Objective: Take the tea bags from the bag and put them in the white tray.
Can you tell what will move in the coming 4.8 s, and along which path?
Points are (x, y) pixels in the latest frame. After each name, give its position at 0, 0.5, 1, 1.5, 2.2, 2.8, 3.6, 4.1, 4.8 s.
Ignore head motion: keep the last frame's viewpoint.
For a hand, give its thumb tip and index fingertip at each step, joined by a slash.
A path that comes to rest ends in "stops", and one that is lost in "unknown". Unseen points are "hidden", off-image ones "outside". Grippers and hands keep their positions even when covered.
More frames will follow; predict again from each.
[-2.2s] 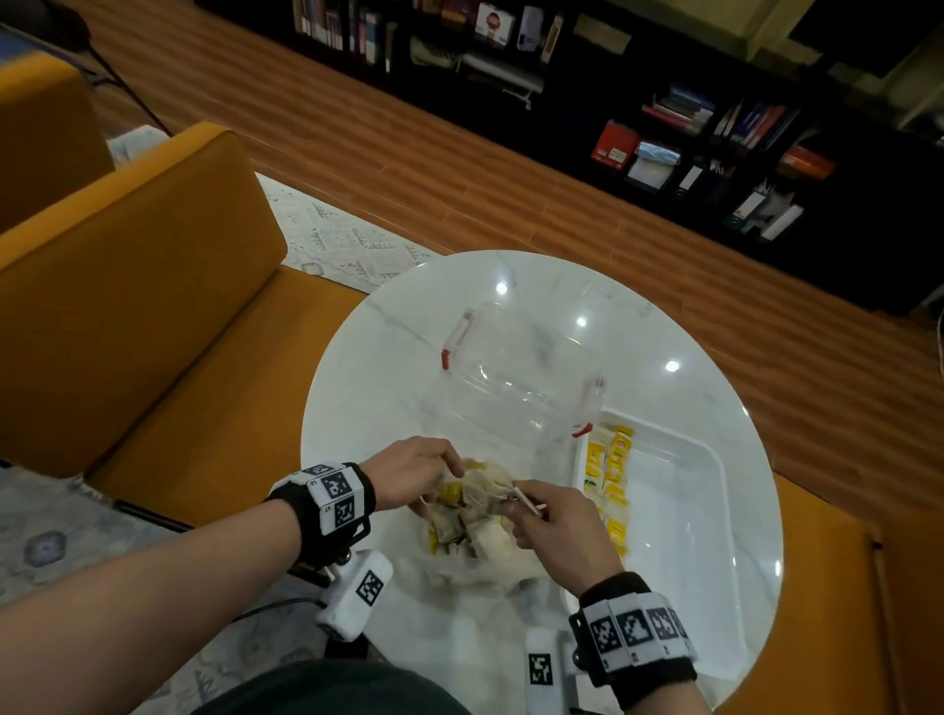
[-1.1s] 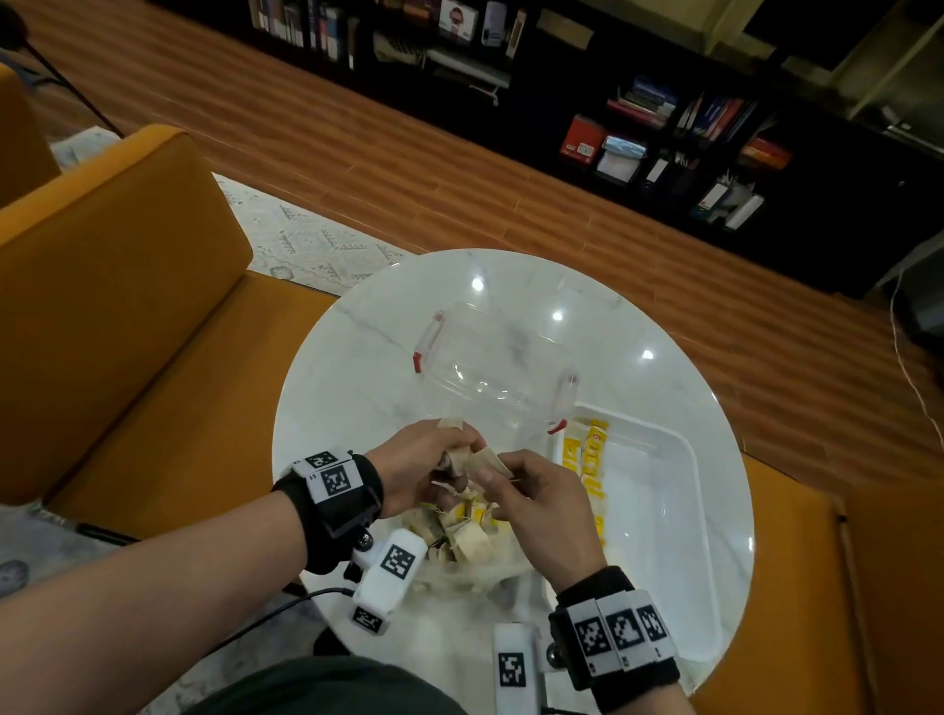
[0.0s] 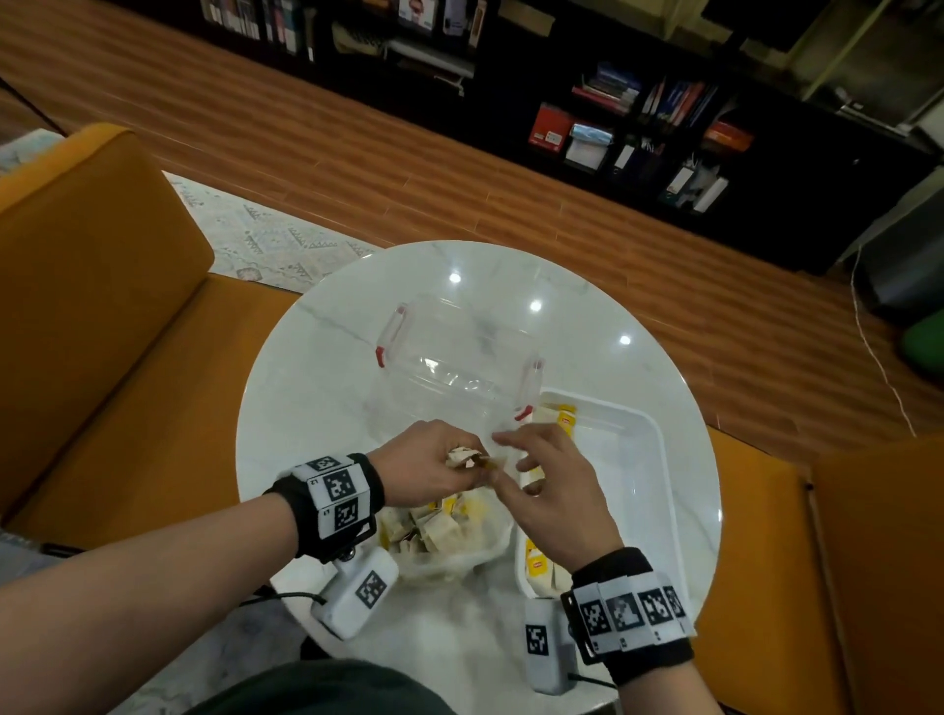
small bunch of tea bags: (463, 458) (530, 474) (541, 485) (517, 478) (541, 486) (579, 496) (604, 508) (529, 491) (518, 476)
tea bag with yellow tag: hidden (564, 481) (585, 546) (571, 576) stops
tea bag with yellow tag: hidden hidden hidden hidden hidden (585, 488) (614, 487) (593, 429) (583, 421)
left hand: (494, 473)/(487, 478) (568, 489)/(563, 491) (551, 504)/(562, 494) (531, 496)/(542, 490) (566, 506)/(551, 481) (625, 521)/(608, 498) (641, 491)/(627, 501) (541, 494)/(547, 480) (533, 473)/(524, 464)
right hand: (487, 470)/(490, 440) (577, 487)/(586, 479) (602, 547)/(602, 544) (584, 587)/(581, 579) (590, 534)/(602, 535) (622, 496)/(621, 491) (641, 495)/(641, 485) (624, 423)/(609, 427) (605, 425)/(602, 420)

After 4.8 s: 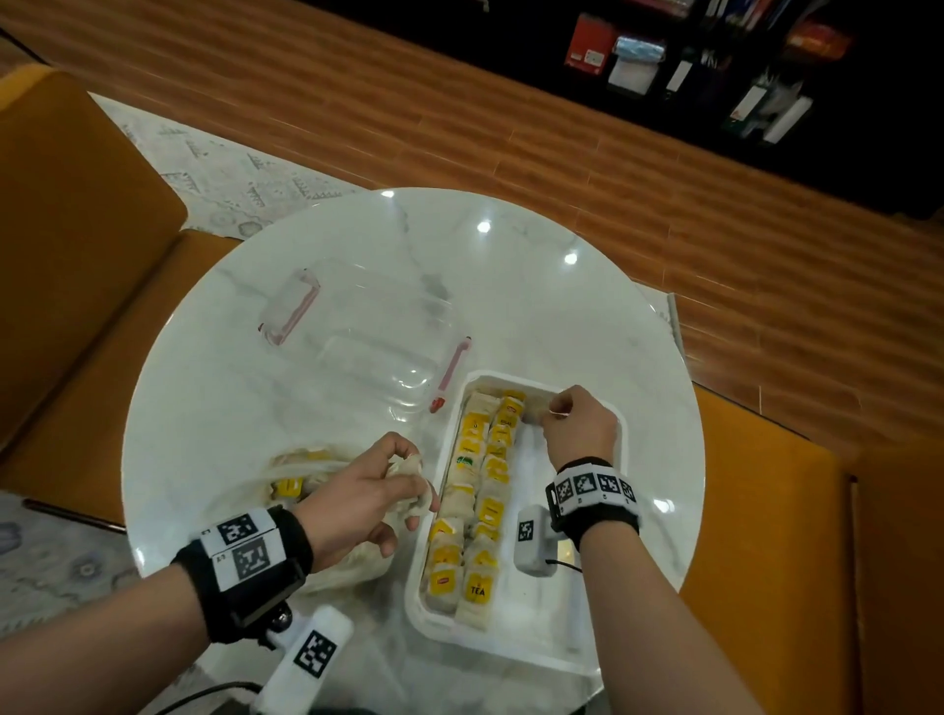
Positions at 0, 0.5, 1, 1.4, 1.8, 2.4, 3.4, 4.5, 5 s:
small bunch of tea bags: (407, 485) (423, 472) (437, 505) (442, 543) (453, 535) (459, 522) (372, 461) (438, 512) hidden
tea bag with yellow tag: hidden hidden (448, 501) (459, 533) (551, 524) (525, 505) (542, 427) hidden hidden
tea bag with yellow tag: hidden hidden hidden hidden hidden hidden (379, 450) (457, 505) (562, 465)
left hand: (425, 483)/(420, 470) (434, 470)/(444, 469) (464, 527)/(455, 496) (488, 571)/(483, 538) (514, 544)/(491, 525) (534, 546)/(518, 521) (382, 457)/(385, 455) (463, 525)/(454, 499) (483, 545)/(469, 500)
right hand: (557, 416)/(553, 411) (541, 414)/(545, 414) (460, 517)/(464, 490) (487, 530)/(492, 533) (570, 517)/(574, 499) (534, 520)/(555, 481) (540, 424)/(551, 424) (466, 520)/(471, 508) (581, 468)/(578, 456)

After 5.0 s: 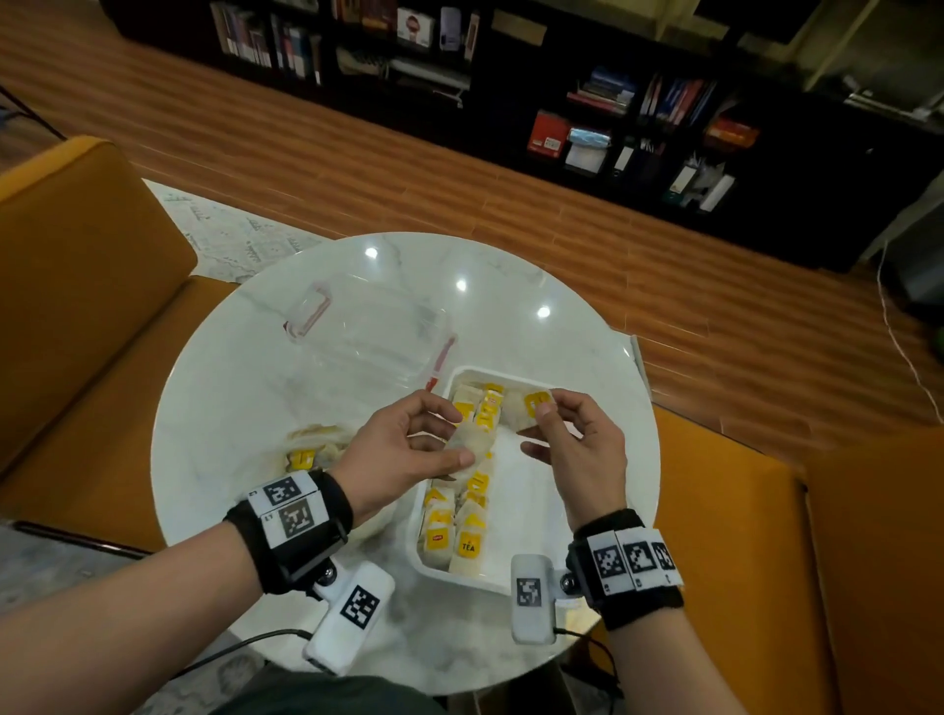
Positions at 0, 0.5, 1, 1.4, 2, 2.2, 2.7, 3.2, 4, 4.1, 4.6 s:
tea bag with yellow tag: (531, 407) (512, 422) (509, 418) (511, 410) stops
tea bag with yellow tag: (468, 441) (424, 436) (395, 430) (448, 439) (500, 440) (498, 455) (517, 442) (508, 428) stops
clear plastic bag: (313, 457) (313, 457) (313, 457) (313, 457) (313, 457) (313, 457) (313, 457) (313, 457) (293, 463) (292, 470) (286, 488)
left hand: (472, 459)/(460, 425) (422, 442)/(413, 433) (397, 441)/(387, 420) (447, 436)/(463, 402) (484, 430)/(489, 394) (490, 441)/(498, 402) (434, 506)/(443, 442) (431, 485)/(442, 447) (265, 483)/(307, 438) (270, 498)/(316, 438) (280, 533)/(312, 455)
right hand: (545, 405)/(542, 399) (517, 419)/(519, 418) (517, 412)/(529, 414) (461, 441)/(464, 421) (520, 434)/(516, 427) (502, 443)/(499, 441) (519, 441)/(517, 436) (512, 421)/(521, 419) (365, 500)/(364, 515) (375, 503)/(368, 511) (355, 512)/(338, 503)

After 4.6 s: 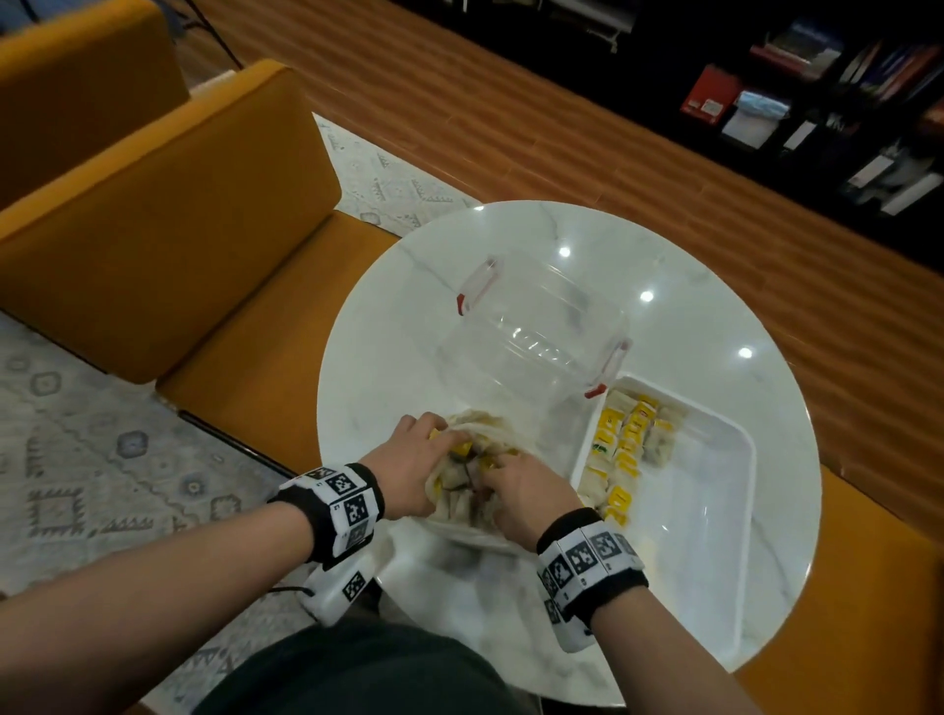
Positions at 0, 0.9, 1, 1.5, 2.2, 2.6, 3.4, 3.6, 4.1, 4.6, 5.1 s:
large bunch of tea bags: hidden hidden hidden (478, 468) (537, 443) (533, 448) (561, 389) (559, 370) (525, 372) (554, 447) (587, 460)
clear plastic bag: (470, 481) (483, 485) (484, 483) (478, 488) (526, 522) stops
left hand: (430, 505)/(464, 433) (475, 503)/(465, 496) (474, 501)/(461, 491) (446, 448)/(466, 442) (512, 440)/(526, 447) (545, 383)/(571, 445) (589, 351)/(598, 380) (583, 324)/(597, 358) (548, 331)/(555, 350) (570, 400)/(607, 426) (629, 412)/(648, 418)
right hand: (500, 501)/(482, 487) (515, 498)/(501, 492) (509, 498)/(500, 492) (509, 505)/(496, 496) (552, 455)/(565, 435) (541, 437)/(553, 423) (511, 461)/(529, 447) (515, 461)/(519, 451) (624, 439)/(618, 424) (542, 456)/(541, 401) (612, 457)/(621, 430)

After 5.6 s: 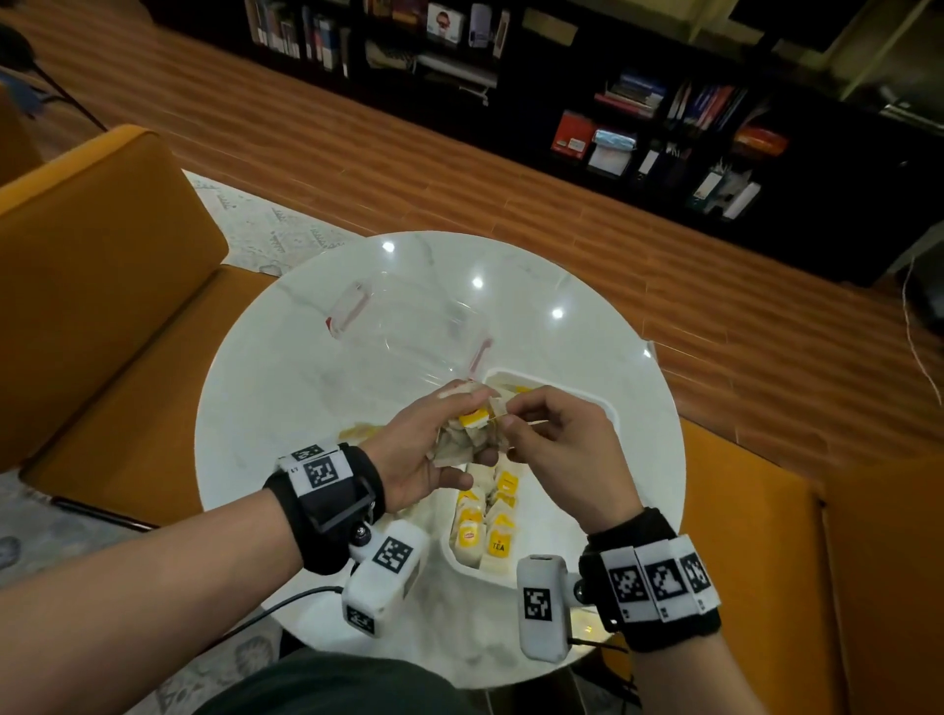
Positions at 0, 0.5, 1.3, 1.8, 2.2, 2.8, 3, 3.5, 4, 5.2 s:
large bunch of tea bags: (466, 427) (496, 421) (510, 446) (505, 437) (500, 446) (432, 427) (424, 422) (439, 420) (481, 432) (502, 447)
tea bag with yellow tag: hidden (532, 409) (572, 435) (579, 425) (614, 405) (535, 452) (536, 444) (536, 441) hidden hidden
tea bag with yellow tag: hidden hidden hidden hidden hidden (449, 417) (440, 414) (456, 413) (509, 425) (563, 462)
left hand: (492, 389)/(504, 396) (522, 418)/(530, 410) (543, 456)/(544, 434) (526, 428)/(527, 422) (519, 436)/(520, 424) (452, 414)/(456, 410) (443, 411)/(447, 408) (466, 410)/(460, 413) (522, 439)/(516, 430) (533, 425)/(532, 424)
right hand: (506, 418)/(505, 415) (552, 413)/(557, 383) (589, 414)/(585, 414) (604, 411)/(600, 399) (635, 402)/(639, 388) (551, 450)/(536, 441) (550, 439)/(543, 433) (545, 434)/(552, 424) (522, 428)/(520, 418) (576, 451)/(580, 423)

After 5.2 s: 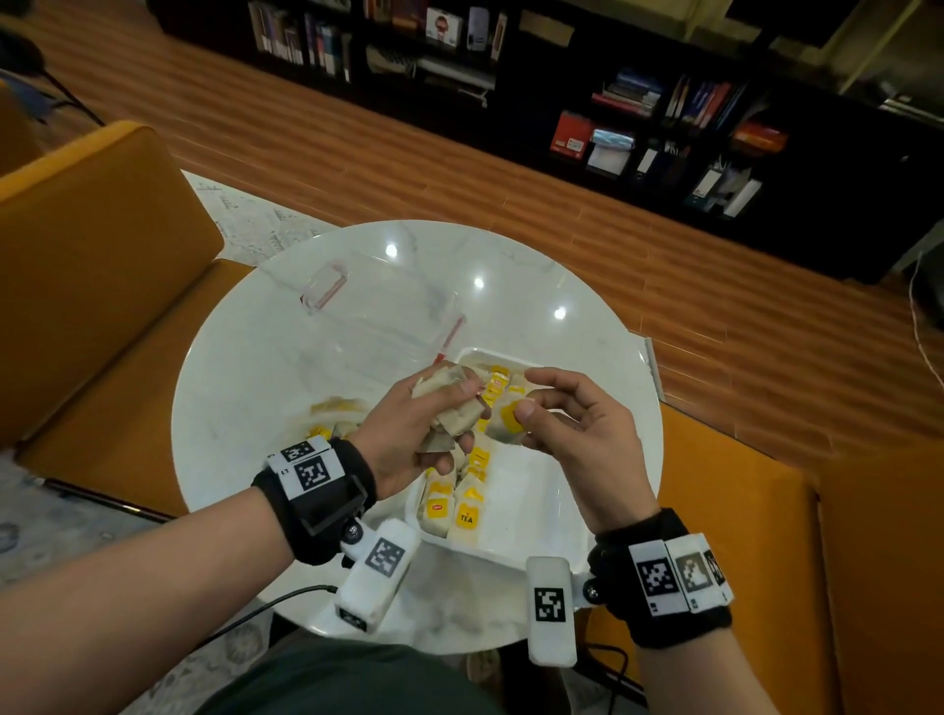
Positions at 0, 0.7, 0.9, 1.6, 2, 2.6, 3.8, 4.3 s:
large bunch of tea bags: (450, 404) (461, 397) (467, 397) (474, 399) (480, 396) (437, 385) (395, 298) (396, 317)
tea bag with yellow tag: (510, 419) (515, 407) (518, 407) (527, 420) (525, 419) (507, 394) (510, 455) (511, 442)
left hand: (479, 381)/(481, 382) (501, 392)/(505, 386) (508, 397)/(505, 396) (517, 398)/(513, 403) (520, 400)/(517, 404) (463, 379)/(464, 376) (423, 287)/(432, 281) (424, 310)/(432, 306)
right hand: (522, 408)/(528, 381) (534, 385)/(533, 373) (532, 383)/(535, 377) (550, 401)/(532, 389) (532, 399)/(541, 372) (515, 392)/(520, 379) (506, 459)/(509, 451) (503, 435)/(526, 434)

